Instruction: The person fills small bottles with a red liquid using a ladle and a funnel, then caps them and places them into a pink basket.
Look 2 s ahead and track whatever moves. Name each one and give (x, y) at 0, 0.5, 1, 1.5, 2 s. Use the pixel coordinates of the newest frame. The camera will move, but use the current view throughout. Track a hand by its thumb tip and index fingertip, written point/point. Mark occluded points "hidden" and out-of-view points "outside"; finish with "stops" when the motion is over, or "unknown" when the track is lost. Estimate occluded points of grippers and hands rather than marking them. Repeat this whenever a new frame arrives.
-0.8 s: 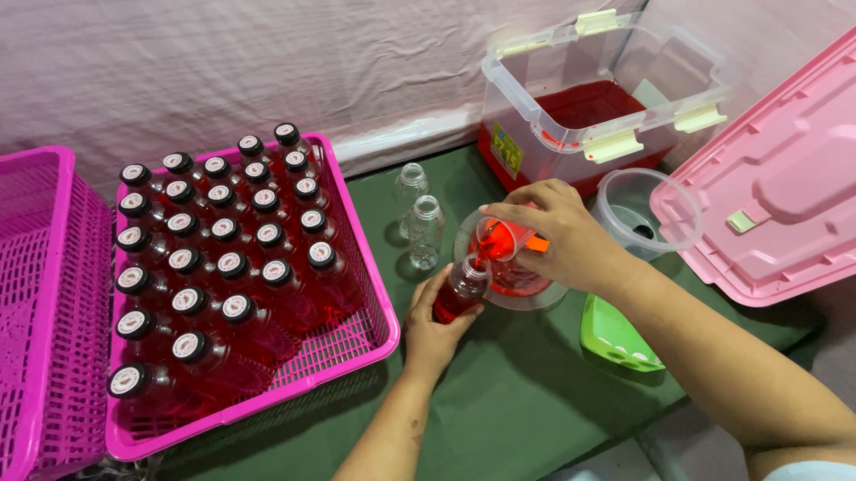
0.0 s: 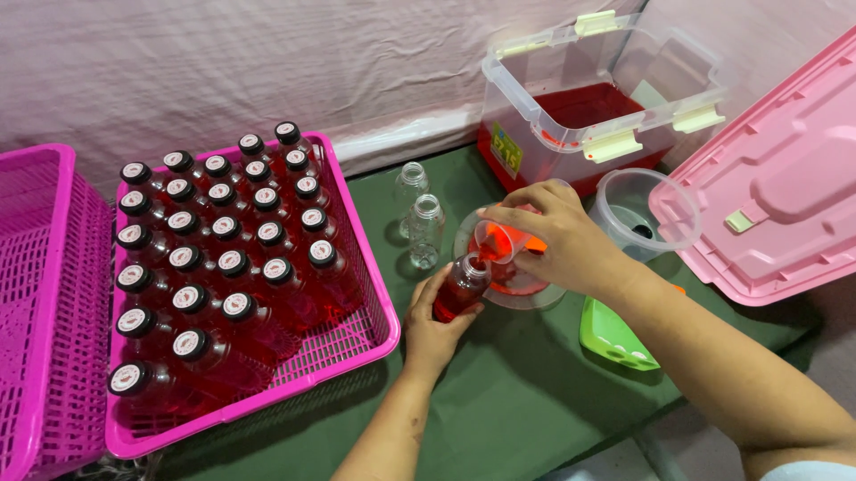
small clear measuring cup: (498, 243) (499, 241) (532, 242) stops
right hand: (518, 254)/(484, 214) (503, 266)/(489, 212) (518, 264)/(539, 212) (648, 187)/(658, 182) (628, 239)/(632, 229)

